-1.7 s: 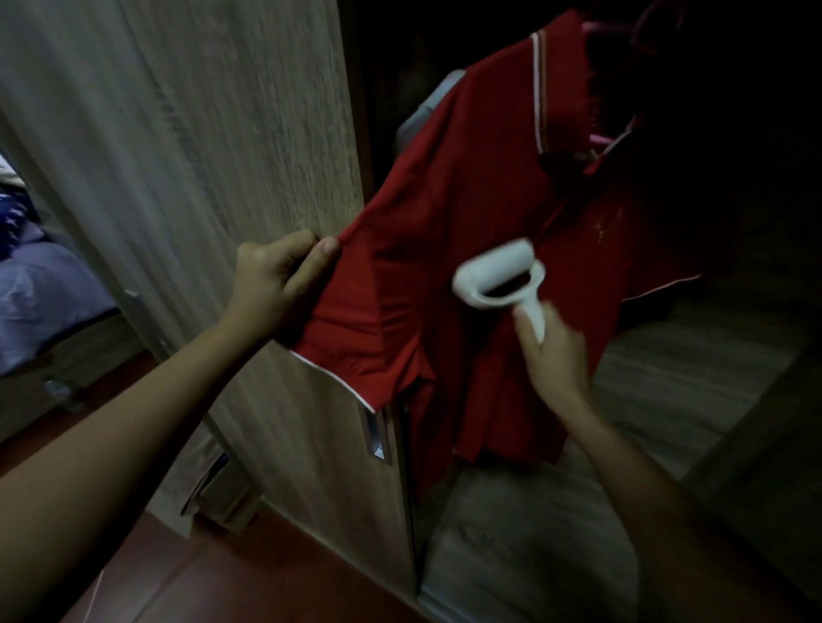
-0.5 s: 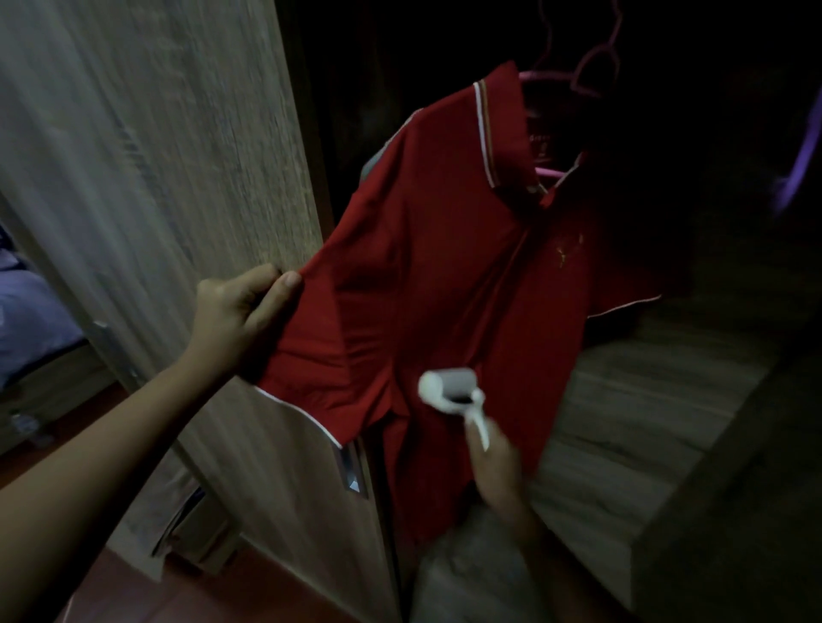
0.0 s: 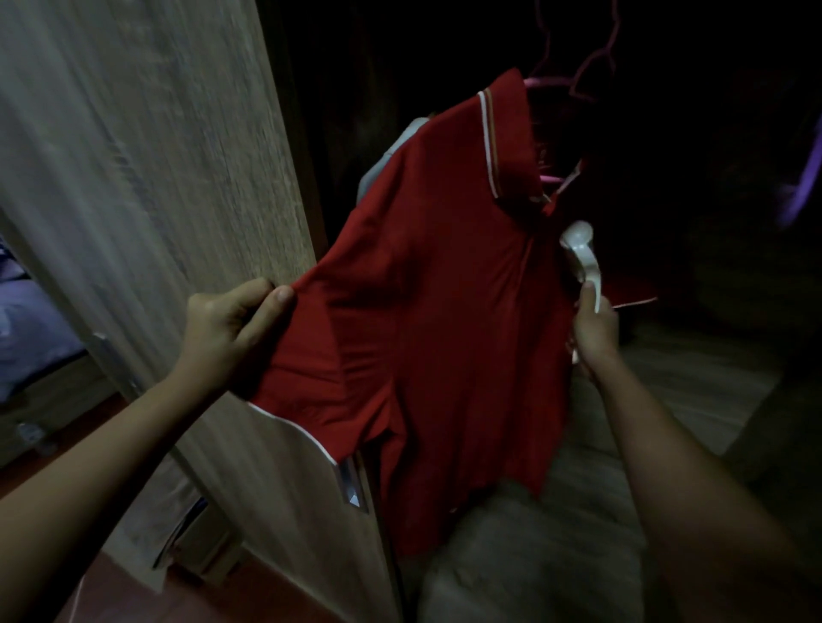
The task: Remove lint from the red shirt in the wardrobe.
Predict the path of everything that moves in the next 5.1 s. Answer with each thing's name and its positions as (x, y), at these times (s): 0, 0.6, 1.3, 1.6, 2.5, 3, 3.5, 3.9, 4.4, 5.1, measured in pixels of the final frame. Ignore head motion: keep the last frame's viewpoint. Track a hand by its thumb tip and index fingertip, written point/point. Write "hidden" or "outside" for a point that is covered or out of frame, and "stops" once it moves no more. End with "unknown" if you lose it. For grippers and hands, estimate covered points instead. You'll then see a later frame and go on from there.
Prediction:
white lint roller: (582, 254) (567, 287) (496, 330) (468, 339) (469, 407) (430, 455) (460, 281) (400, 346) (417, 374) (445, 479)
red polo shirt with white trim: (456, 315) (457, 313) (455, 292) (461, 286) (462, 308) (457, 313) (446, 326) (455, 302) (459, 292) (452, 302)
right hand: (584, 287)/(566, 307) (574, 306)/(562, 332) (511, 364)/(504, 373) (481, 390)/(476, 404) (481, 430)/(472, 442) (451, 470)/(439, 494) (481, 326)/(475, 342) (419, 387)/(418, 414) (435, 414)/(438, 428) (448, 486)/(475, 486)

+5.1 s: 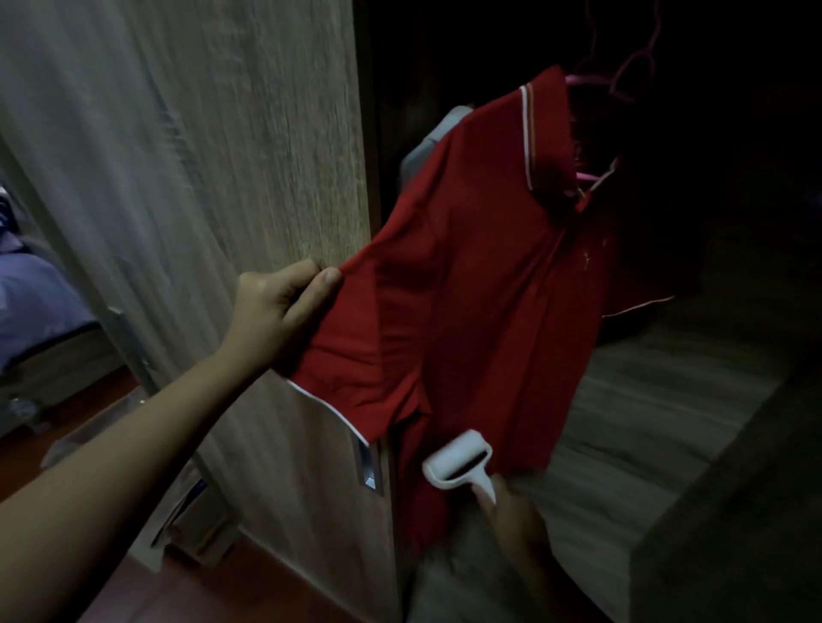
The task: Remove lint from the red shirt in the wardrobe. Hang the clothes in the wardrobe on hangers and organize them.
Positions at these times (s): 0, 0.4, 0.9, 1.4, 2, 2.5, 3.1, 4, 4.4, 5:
white lint roller: (460, 465) (538, 427) outside hidden hidden hidden hidden hidden hidden hidden
red polo shirt with white trim: (488, 289) (517, 310) (549, 199) stops
left hand: (331, 270)/(310, 302) (417, 411)/(401, 409) outside unknown
right hand: (464, 471)/(485, 473) (554, 467)/(562, 474) outside unknown

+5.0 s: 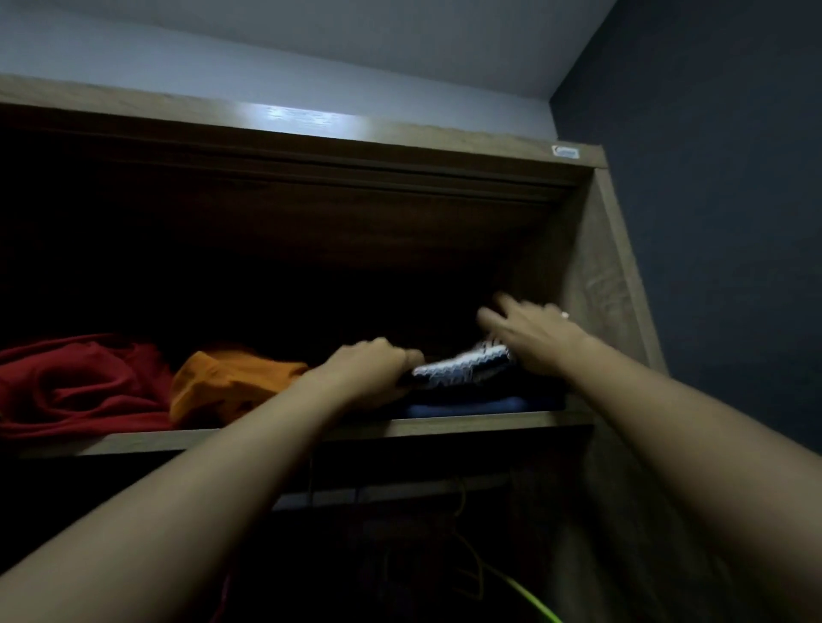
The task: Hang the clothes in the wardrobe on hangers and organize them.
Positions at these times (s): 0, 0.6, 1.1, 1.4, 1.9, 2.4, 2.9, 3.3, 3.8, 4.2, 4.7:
black and white patterned garment: (462, 366) (432, 379) (481, 375) stops
orange T-shirt: (231, 385) (231, 385) (265, 384) (265, 296) (199, 280) hidden hidden hidden hidden hidden hidden
left hand: (421, 380)/(422, 367) (315, 370)/(355, 341) (255, 369)/(275, 341) (241, 254)/(262, 215) (134, 206)/(131, 165) outside unknown
right hand: (513, 339)/(483, 313) (489, 394)/(458, 353) (377, 460)/(375, 379) (384, 468)/(376, 377) (333, 509)/(370, 316) outside outside outside unknown

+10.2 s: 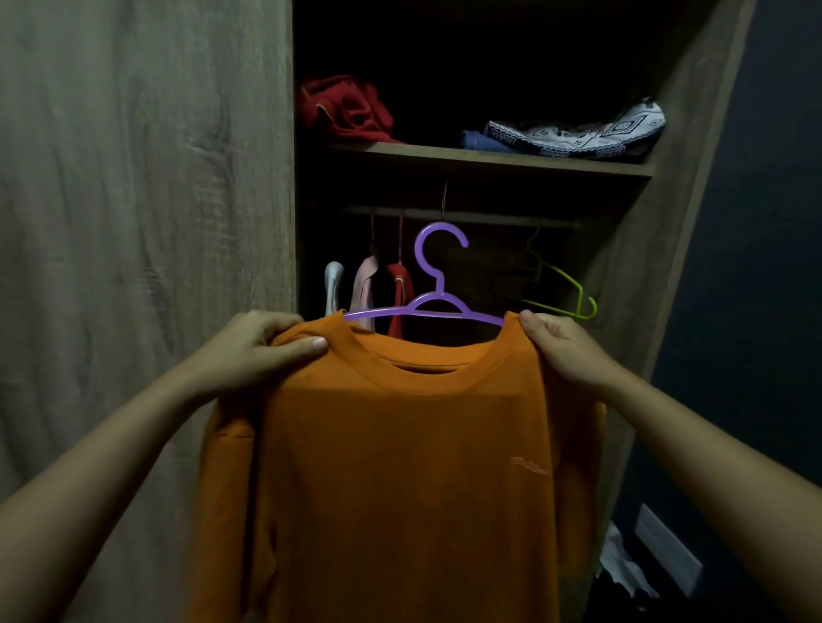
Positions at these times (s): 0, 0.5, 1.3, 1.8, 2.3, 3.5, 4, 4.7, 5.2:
orange T-shirt: (405, 475) (439, 444) (500, 319) (474, 298) (485, 323) stops
purple plastic hanger: (438, 304) (476, 313) (467, 246) (464, 241) hidden hidden hidden hidden hidden
red collared shirt with yellow trim: (345, 110) (345, 110) (345, 110) (345, 110) (345, 110) (411, 246) (433, 375) (443, 405) (419, 469)
left hand: (324, 341)/(310, 358) (424, 343)/(401, 355) (507, 304)/(485, 274) (508, 294)/(485, 274) (462, 156)/(463, 137) (414, 190)/(399, 178) (391, 321)/(387, 324) (351, 320)/(398, 279) (435, 288)/(441, 299)
right hand: (519, 311)/(509, 348) (460, 310)/(460, 315) (466, 263)/(460, 254) (469, 260)/(457, 265) (478, 193)/(478, 156) (403, 248)/(413, 160) (439, 300)/(446, 299) (473, 322)/(465, 340) (498, 353)/(483, 334)

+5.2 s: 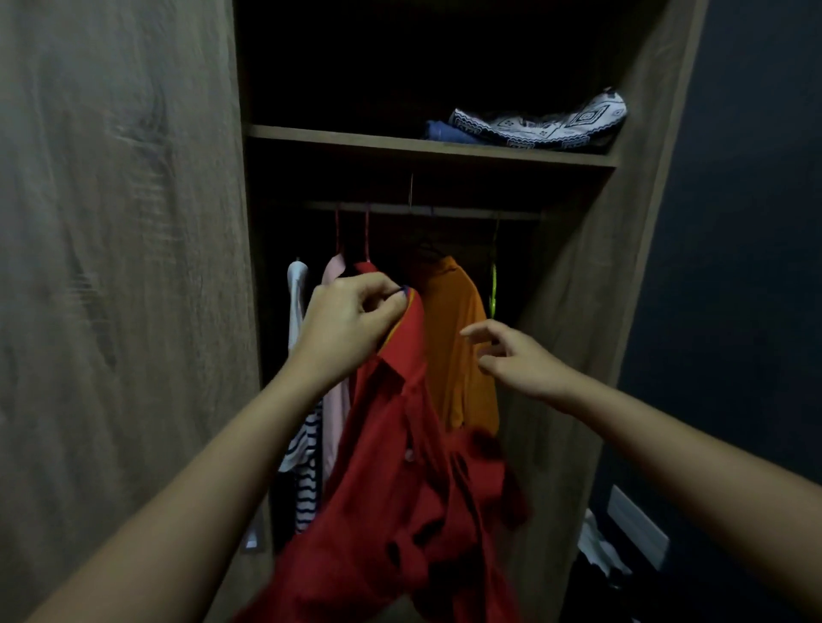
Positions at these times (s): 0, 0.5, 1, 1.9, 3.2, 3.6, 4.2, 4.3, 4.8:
red collared shirt with yellow trim: (392, 488) (429, 517) (452, 520) (409, 553) (384, 585) (394, 547) (436, 496) (452, 481) (587, 428)
left hand: (402, 290)/(409, 301) (437, 347)/(441, 354) (425, 416)/(434, 410) (430, 349)/(449, 336) (261, 428)/(308, 398) (273, 397)/(301, 381) (340, 375)/(363, 367) (365, 380)/(386, 375) (529, 267)/(532, 270)
right hand: (471, 354)/(455, 335) (441, 396)/(442, 381) (461, 326)/(452, 347) (423, 450)/(445, 445) (513, 421)/(475, 395) (486, 400)/(472, 385) (536, 397)/(511, 366) (545, 374)/(521, 349) (579, 332)/(560, 324)

